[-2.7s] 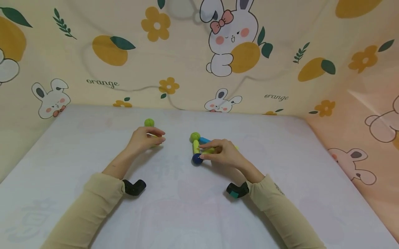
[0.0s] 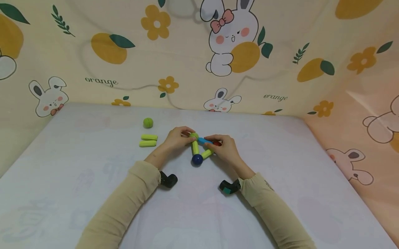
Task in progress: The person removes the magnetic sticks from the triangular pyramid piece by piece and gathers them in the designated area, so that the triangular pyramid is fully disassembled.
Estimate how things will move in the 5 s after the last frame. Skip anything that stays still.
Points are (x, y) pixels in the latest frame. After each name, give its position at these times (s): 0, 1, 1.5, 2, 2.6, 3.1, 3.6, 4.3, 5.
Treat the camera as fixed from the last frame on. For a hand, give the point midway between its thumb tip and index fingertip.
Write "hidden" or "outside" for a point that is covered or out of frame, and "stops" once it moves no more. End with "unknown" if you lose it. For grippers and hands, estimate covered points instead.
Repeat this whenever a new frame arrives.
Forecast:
green magnetic ball: (194, 137) (187, 140) (185, 143) (183, 144) (185, 142) (184, 141) (184, 133) (179, 124) (180, 123)
dark blue magnetic ball: (197, 160) (199, 162) (200, 164) (202, 162) (203, 162) (207, 163) stops
left hand: (198, 136) (192, 139) (189, 141) (188, 144) (189, 142) (188, 141) (187, 132) (183, 122) (184, 122)
right hand: (208, 141) (211, 140) (200, 156) (200, 154) (201, 153) (204, 155) stops

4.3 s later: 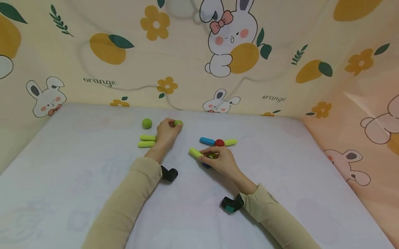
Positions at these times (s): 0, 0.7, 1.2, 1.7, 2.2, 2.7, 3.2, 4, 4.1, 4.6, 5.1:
yellow-green magnetic stick: (231, 142) (231, 142) (231, 142) (231, 142) (231, 143) (235, 147) (236, 148) stops
left hand: (182, 123) (183, 123) (182, 127) (191, 140) (196, 148) (196, 151) (193, 156) stops
right hand: (203, 156) (203, 156) (203, 155) (204, 157) (206, 160) (208, 162) (208, 160) stops

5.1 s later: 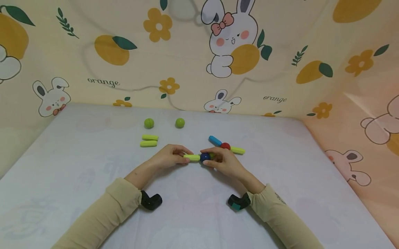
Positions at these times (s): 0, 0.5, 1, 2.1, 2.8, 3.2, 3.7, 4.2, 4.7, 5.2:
yellow-green magnetic stick: (192, 158) (191, 158) (191, 161) (167, 153) (151, 151) (148, 150) (145, 149) stops
left hand: (194, 158) (193, 159) (192, 160) (169, 153) (155, 150) (151, 149) (148, 149) (149, 146) (163, 148) (175, 148)
right hand: (207, 157) (206, 158) (207, 156) (210, 154) (210, 154) (210, 154) (210, 154) (210, 155) (207, 156) (215, 150)

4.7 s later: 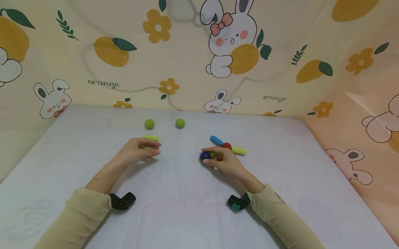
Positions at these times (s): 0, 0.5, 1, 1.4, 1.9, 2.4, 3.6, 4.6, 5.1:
dark blue magnetic ball: (205, 157) (205, 157) (205, 157) (205, 157) (197, 155) (195, 155) (190, 148) (195, 133) (200, 130)
light blue magnetic stick: (216, 140) (215, 140) (215, 140) (215, 140) (216, 144) (215, 146) stops
red magnetic ball: (226, 147) (227, 149) (227, 149) (227, 149) (223, 154) (221, 156) (224, 159) stops
yellow-green magnetic stick: (239, 151) (236, 151) (234, 151) (234, 151) (231, 155) hidden hidden hidden hidden
left hand: (163, 149) (176, 148) (187, 150) (195, 151) (199, 153) (201, 154) (195, 146) (200, 132) (203, 128)
right hand: (207, 156) (216, 150) (220, 149) (219, 151) (217, 155) stops

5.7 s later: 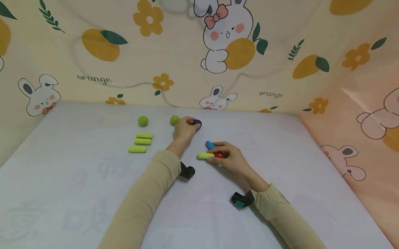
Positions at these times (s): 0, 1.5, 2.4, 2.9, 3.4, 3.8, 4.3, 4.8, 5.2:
light blue magnetic stick: (210, 146) (210, 146) (208, 148) (200, 149) (198, 150) (198, 151) (198, 151) (193, 151) (188, 150)
red magnetic ball: (219, 156) (218, 156) (218, 156) (212, 155) stops
yellow-green magnetic stick: (206, 156) (205, 157) (204, 158) (201, 161) stops
yellow-green magnetic stick: hidden hidden (228, 165) (223, 157) stops
left hand: (201, 122) (196, 137) (195, 143) (195, 144) (199, 147) (201, 150) (202, 150) (196, 150) (191, 149)

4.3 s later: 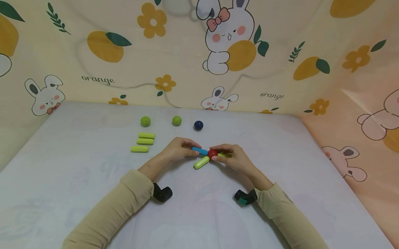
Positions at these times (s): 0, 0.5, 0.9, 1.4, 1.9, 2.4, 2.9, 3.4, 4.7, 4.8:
light blue magnetic stick: (199, 151) (195, 151) (189, 150) (178, 150) (164, 151) (154, 152) (144, 154) (137, 156) stops
left hand: (204, 150) (198, 150) (192, 149) (181, 149) (168, 151) (158, 152) (149, 153) (142, 154) (147, 147) (151, 146)

